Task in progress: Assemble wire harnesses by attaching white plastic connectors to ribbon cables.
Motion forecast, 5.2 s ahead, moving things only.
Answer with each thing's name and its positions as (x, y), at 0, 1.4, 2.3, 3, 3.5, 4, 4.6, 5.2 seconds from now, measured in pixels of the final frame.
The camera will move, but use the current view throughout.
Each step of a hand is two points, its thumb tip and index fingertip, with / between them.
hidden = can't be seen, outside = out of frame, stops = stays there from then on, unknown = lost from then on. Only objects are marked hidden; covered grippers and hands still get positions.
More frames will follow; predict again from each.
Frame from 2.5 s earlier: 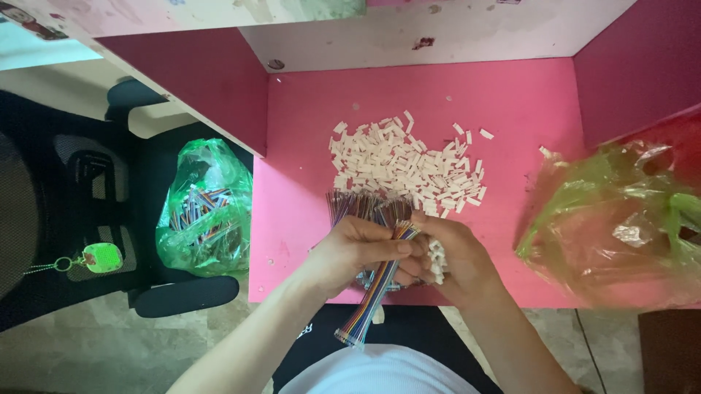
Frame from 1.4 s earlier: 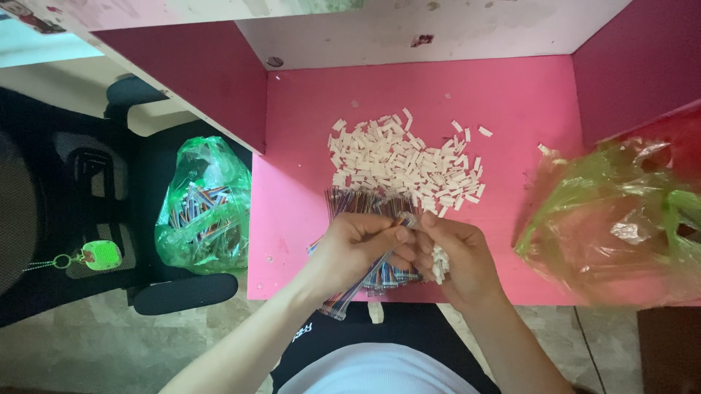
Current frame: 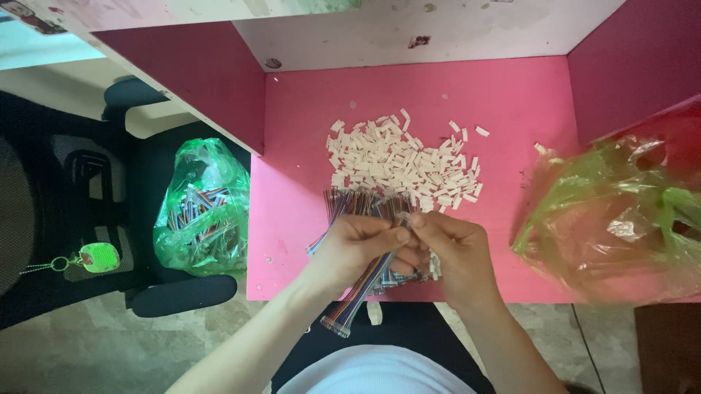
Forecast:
rainbow ribbon cable: (365, 282) (365, 265) (349, 249) (354, 247) (363, 246) (353, 255) (389, 230) (386, 233)
handful of white plastic connectors: (434, 264) (427, 263) (454, 261) (454, 264) (451, 266) (438, 256) (438, 252) (437, 263)
left hand: (403, 231)/(412, 245) (395, 235)/(406, 239) (399, 244)/(398, 252) (399, 238)/(400, 246) (402, 242)/(396, 250) (403, 248)/(394, 258) (406, 234)/(399, 251) (400, 243)/(399, 257)
right hand: (421, 219)/(409, 233) (414, 231)/(406, 230) (429, 232)/(414, 230) (426, 233)/(413, 231) (422, 236)/(414, 232) (409, 244)/(404, 241) (417, 233)/(413, 228) (414, 237)/(407, 235)

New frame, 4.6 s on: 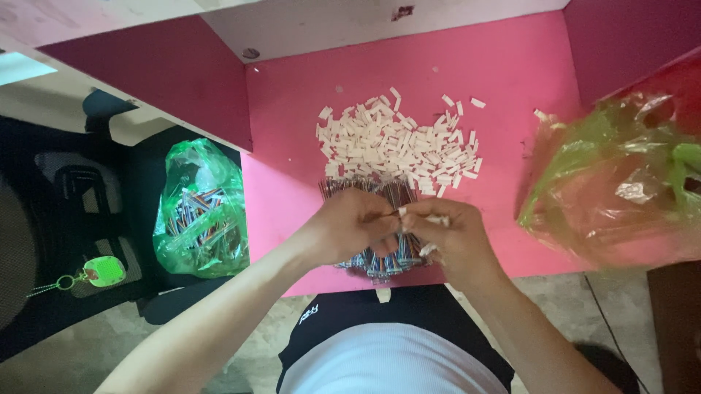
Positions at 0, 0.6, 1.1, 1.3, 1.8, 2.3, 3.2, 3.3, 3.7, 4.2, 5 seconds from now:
rainbow ribbon cable: (372, 222) (371, 224) (324, 207) (295, 200) (288, 208) stops
rainbow ribbon cable: hidden hidden hidden hidden hidden (347, 217) (373, 269) (374, 272) (373, 272) (369, 274) (365, 268)
handful of white plastic connectors: (433, 236) (433, 248) (427, 242) (448, 221) (410, 270) (410, 283) (448, 248) (447, 245) (448, 245) (445, 246) (440, 246)
left hand: (397, 222)/(392, 239) (392, 231)/(393, 246) (335, 207)/(344, 200) (305, 192)/(307, 194) (357, 256)/(358, 244) (374, 251)/(391, 249) (403, 233)/(407, 238) (405, 233)/(410, 237) (403, 228)/(406, 238) (403, 230)/(406, 241) (400, 223)/(410, 234)
right hand: (410, 220)/(405, 215) (407, 224)/(400, 222) (404, 209)/(404, 211) (453, 181)/(433, 195) (387, 239)/(379, 259) (384, 255)/(389, 272) (422, 203)/(425, 234) (419, 200)/(421, 226) (423, 198)/(419, 226) (415, 201)/(426, 237) (416, 195)/(406, 228)

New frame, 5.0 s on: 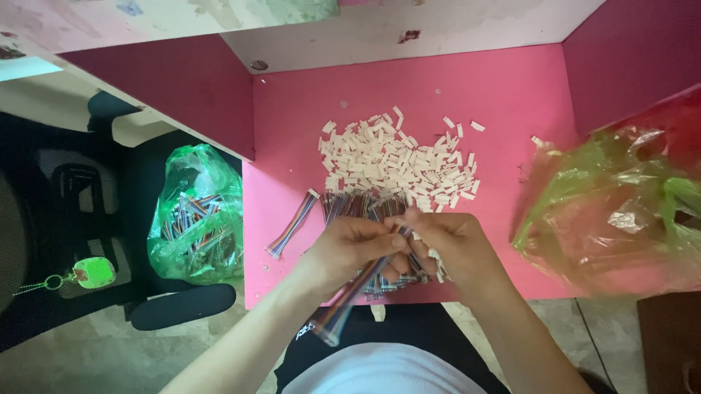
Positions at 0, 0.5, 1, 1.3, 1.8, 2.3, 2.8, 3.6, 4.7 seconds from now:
rainbow ribbon cable: (361, 282) (355, 286) (351, 287) (339, 287) (342, 280) (329, 276) (329, 276) (325, 276) (332, 275)
handful of white plastic connectors: (437, 264) (437, 271) (430, 268) (435, 279) (448, 280) stops
left hand: (399, 239)/(408, 250) (401, 246)/(407, 254) (390, 255)/(400, 261) (387, 260)/(393, 267) (390, 258)/(392, 268) (385, 271)/(382, 280) (385, 271)/(382, 280) (383, 273)/(379, 283) (389, 269)/(388, 275)
right hand: (415, 211)/(404, 243) (411, 226)/(397, 235) (414, 240)/(386, 225) (408, 257)/(393, 245) (414, 246)/(403, 245) (418, 260)/(403, 251) (416, 260)/(402, 251) stops

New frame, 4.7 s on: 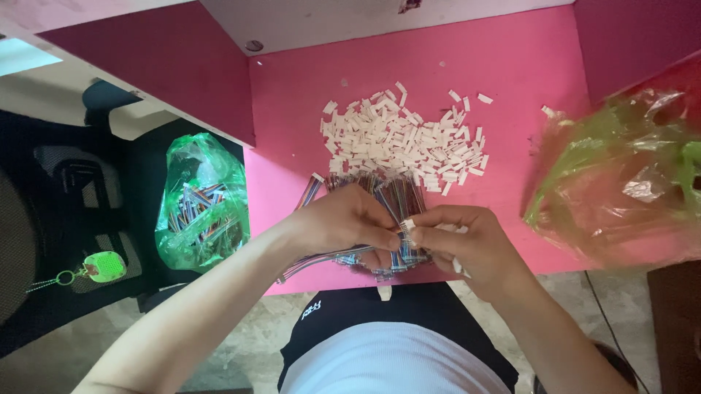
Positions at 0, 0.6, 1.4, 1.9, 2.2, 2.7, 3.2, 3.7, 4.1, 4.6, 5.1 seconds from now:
rainbow ribbon cable: (338, 253) (347, 245) (370, 234) (382, 219) (377, 222) (365, 238) (330, 207) (295, 197) stops
rainbow ribbon cable: hidden hidden hidden hidden hidden hidden hidden hidden (392, 221) (395, 225) (386, 202)
handful of white plastic connectors: (458, 257) (457, 256) (450, 233) (452, 251) (440, 258) (440, 263) (452, 249) (475, 233) (446, 271) (440, 276) (442, 254)
left hand: (396, 244)/(395, 250) (390, 223)/(395, 235) (395, 234)/(391, 245) (395, 232)/(381, 240) (392, 231)/(384, 242) (383, 247)/(373, 247) (344, 204)/(346, 204) (414, 262)/(412, 235) (405, 240)/(396, 236) (393, 245)/(389, 257) (404, 233)/(413, 228)
right hand: (418, 235)/(410, 226) (418, 230)/(410, 222) (416, 233)/(411, 223) (420, 225)/(415, 218) (411, 226)/(404, 221) (404, 241)/(398, 238) (424, 214)/(419, 213) (462, 203)/(447, 202) (426, 242)/(417, 258) (418, 243)/(422, 264) (411, 253)/(411, 260)

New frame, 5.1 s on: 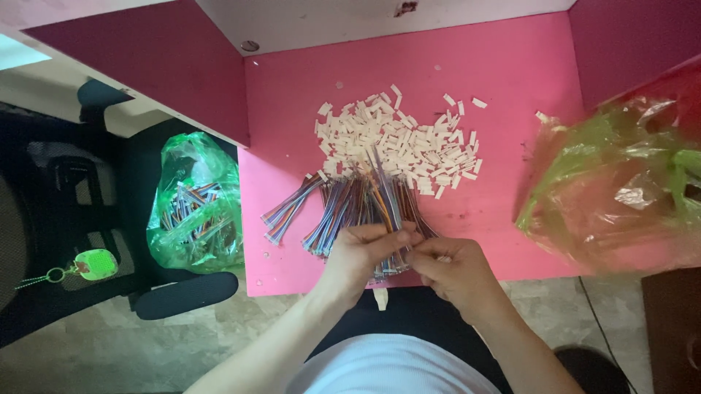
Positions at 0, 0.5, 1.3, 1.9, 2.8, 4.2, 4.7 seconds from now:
rainbow ribbon cable: (387, 206) (393, 204) (375, 274) (374, 279) (364, 267) (346, 265) (346, 269)
handful of white plastic connectors: (442, 260) (441, 262) (457, 259) (452, 265) (444, 268) (417, 232) (425, 264)
left hand: (405, 239)/(414, 233) (401, 232)/(413, 232) (411, 235)/(417, 239) (411, 244)/(419, 246) (401, 232)/(409, 233) (376, 231)/(385, 237) (383, 252)/(391, 255)
right hand: (411, 258)/(411, 265) (407, 259)/(410, 269) (424, 209)/(418, 230) (424, 219)/(415, 229) (421, 222)/(411, 230) (412, 209)/(404, 206) (404, 246)/(387, 238)

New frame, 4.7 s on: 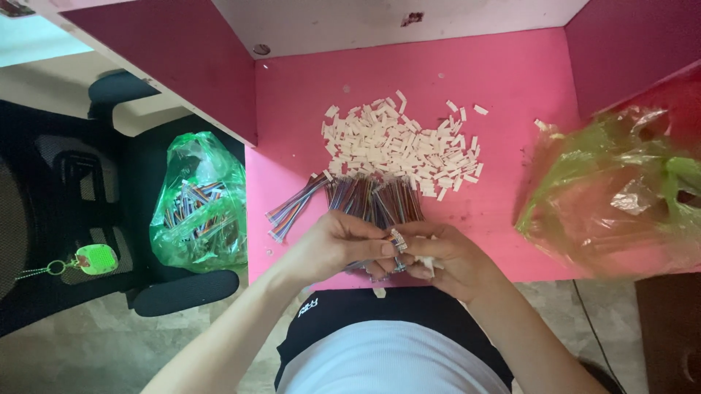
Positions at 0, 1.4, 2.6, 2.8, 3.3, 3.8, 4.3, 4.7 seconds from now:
rainbow ribbon cable: (350, 264) (340, 264) (357, 255) (362, 249) (353, 234) (359, 241) (340, 238) (297, 187)
handful of white plastic connectors: (428, 260) (450, 262) (449, 237) (444, 239) (439, 236) (432, 228) (419, 240) (443, 230)
left hand: (387, 246)/(395, 250) (393, 259)/(388, 267) (402, 243)/(406, 257) (385, 240)/(384, 243) (390, 236)/(387, 237) (393, 242)/(380, 258) (381, 233)/(375, 235) (317, 182)/(311, 171)
right hand: (408, 243)/(390, 235) (419, 246)/(406, 240) (420, 240)/(416, 231) (417, 246)/(413, 237) (409, 243)/(405, 234) (405, 230)/(397, 223) (396, 228)/(390, 227) (444, 194)/(425, 208)

